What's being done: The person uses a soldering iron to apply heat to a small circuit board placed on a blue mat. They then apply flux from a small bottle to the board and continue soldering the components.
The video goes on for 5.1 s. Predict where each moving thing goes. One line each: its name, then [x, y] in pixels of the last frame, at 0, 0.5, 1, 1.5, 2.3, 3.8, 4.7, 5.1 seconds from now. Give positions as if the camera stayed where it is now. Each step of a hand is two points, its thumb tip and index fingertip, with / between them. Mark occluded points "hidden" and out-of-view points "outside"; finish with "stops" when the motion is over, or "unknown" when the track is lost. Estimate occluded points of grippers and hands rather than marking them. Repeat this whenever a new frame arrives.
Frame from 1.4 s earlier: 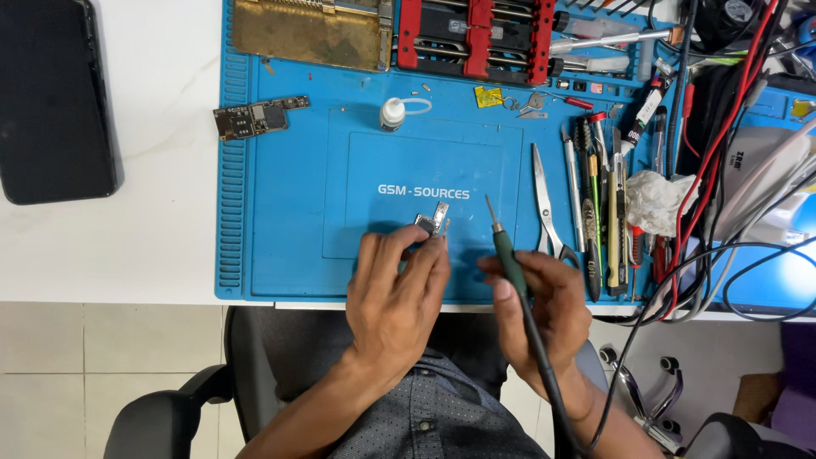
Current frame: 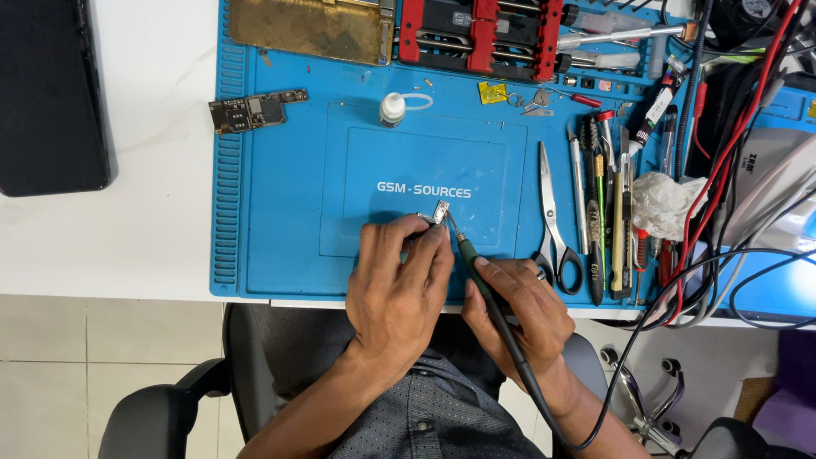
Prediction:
left hand: [439, 222]/[442, 233] [442, 223]/[441, 230] [441, 223]/[440, 231] [439, 225]/[440, 230] [441, 225]/[439, 229] [437, 229]/[436, 235] [439, 234]/[435, 236] [439, 239]/[434, 240]

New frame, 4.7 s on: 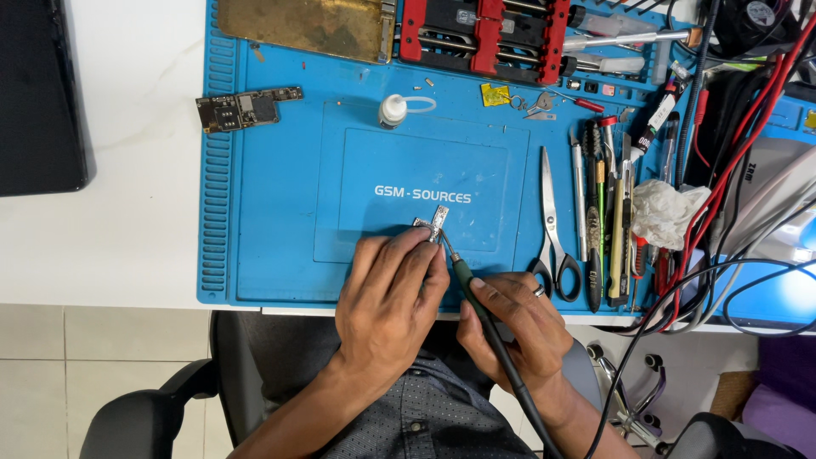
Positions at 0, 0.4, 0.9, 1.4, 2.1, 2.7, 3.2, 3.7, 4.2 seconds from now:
left hand: [440, 243]/[436, 245] [440, 248]/[435, 249] [433, 251]/[431, 257] [432, 253]/[429, 256] [434, 258]/[429, 260] stops

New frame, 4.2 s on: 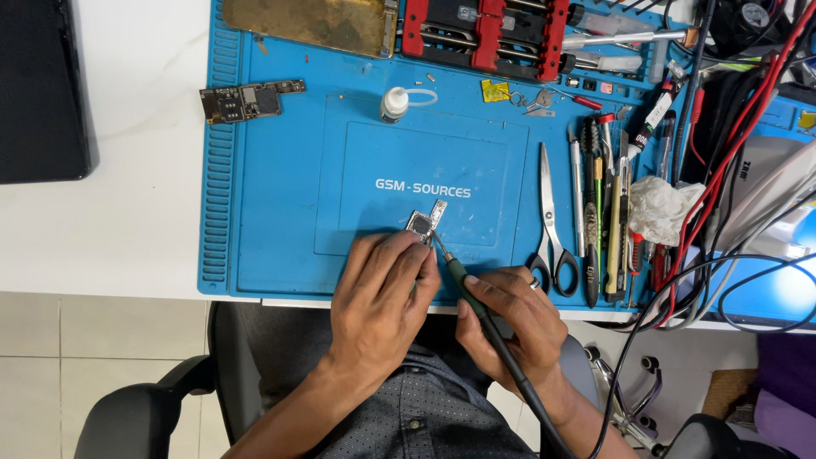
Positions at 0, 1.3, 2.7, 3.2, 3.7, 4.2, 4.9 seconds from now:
left hand: [431, 246]/[427, 253] [435, 256]/[429, 255] [433, 258]/[431, 264] [435, 258]/[429, 266] [434, 258]/[429, 262] [431, 259]/[429, 261] [430, 264]/[428, 268]

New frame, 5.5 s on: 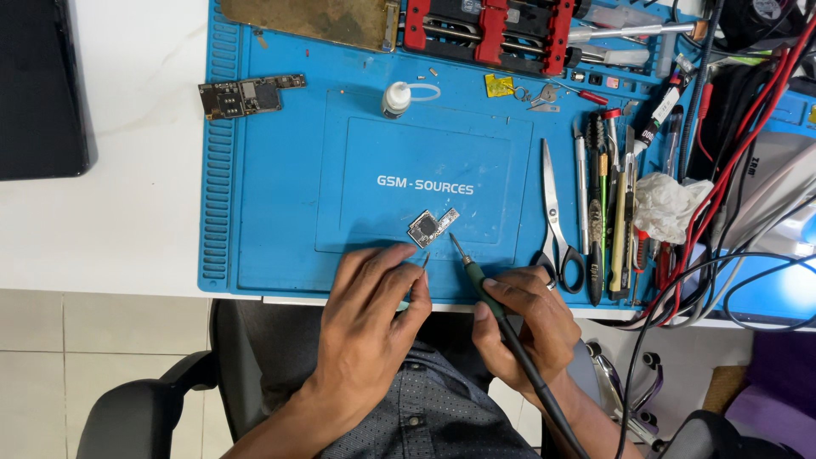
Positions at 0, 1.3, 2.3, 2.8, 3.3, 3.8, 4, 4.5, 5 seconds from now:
small L-shaped circuit board: [431, 227] [442, 213] stops
green spool of desoldering wick: [404, 303] hidden hidden hidden hidden [427, 282] [425, 283] stops
left hand: [421, 270]/[418, 278] [443, 246]/[442, 244] [443, 247]/[439, 246] [442, 249]/[440, 250] [442, 250]/[436, 253] [441, 250]/[434, 257] [438, 251]/[434, 259] [437, 253]/[433, 261] [433, 254]/[432, 265]

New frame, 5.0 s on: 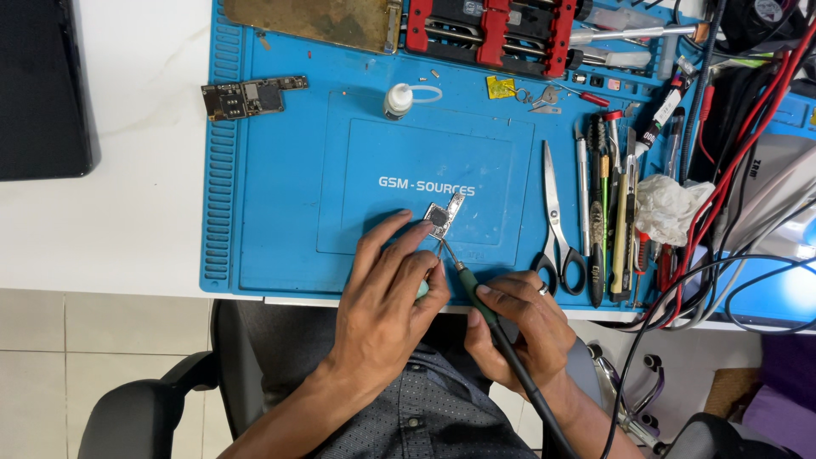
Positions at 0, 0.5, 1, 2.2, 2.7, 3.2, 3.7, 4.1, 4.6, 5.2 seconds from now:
green-handled soldering iron: [485, 309] [484, 312] [556, 298] [501, 233] [514, 242] [488, 235] [502, 252] [496, 265] [504, 262] [504, 262]
small L-shaped circuit board: [442, 218] [443, 218] [444, 220] [442, 233] [445, 234] [443, 218] stops
green spool of desoldering wick: [421, 289] [418, 291] [327, 308] hidden [370, 319] [387, 313] [398, 313] [408, 306] [412, 302] [413, 297]
left hand: [433, 256]/[433, 268] [431, 258]/[431, 272] [373, 281]/[362, 285] [427, 283]/[425, 306] [404, 284]/[398, 289] [418, 279]/[412, 283] [427, 278]/[422, 285] [433, 274]/[432, 282] stops
right hand: [471, 312]/[482, 294] [469, 315]/[481, 296] [550, 313]/[567, 293] [503, 243]/[470, 217] [486, 265]/[489, 239] [454, 247]/[463, 227] [489, 262]/[479, 246] [475, 276]/[474, 259] [485, 271]/[480, 258] [486, 274]/[482, 256]

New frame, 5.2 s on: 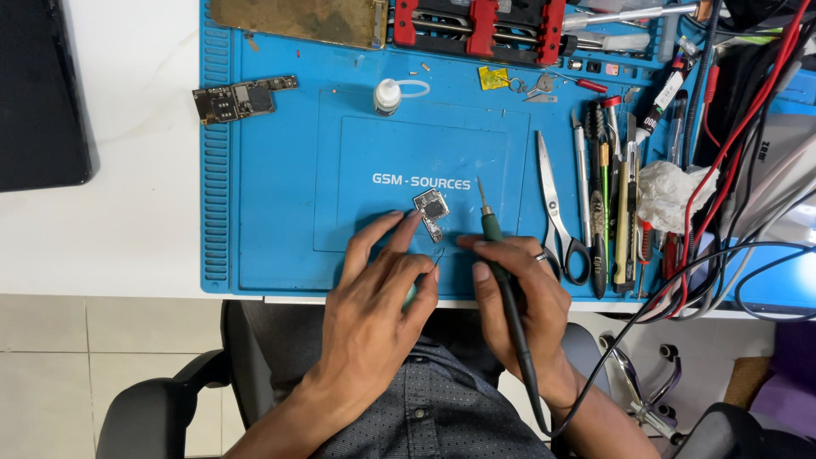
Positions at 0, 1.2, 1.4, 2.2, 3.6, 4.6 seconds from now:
green-handled soldering iron: [498, 256] [509, 235] [478, 102] [553, 322] [525, 275] [525, 277]
small flux bottle with white cap: [386, 98] [386, 98] [386, 98] [485, 314] [476, 253] [476, 253]
green spool of desoldering wick: [409, 293] [384, 282] [344, 285] [327, 222] stops
left hand: [430, 266]/[427, 275] [417, 249]/[415, 249] [378, 267]/[376, 264] [429, 323]/[430, 312] [419, 268]/[425, 282] [418, 267]/[420, 283]
right hand: [480, 268]/[476, 251] [480, 245]/[474, 227] [391, 168]/[449, 102] [495, 348]/[529, 328] [478, 280]/[504, 279] [477, 279]/[500, 280]

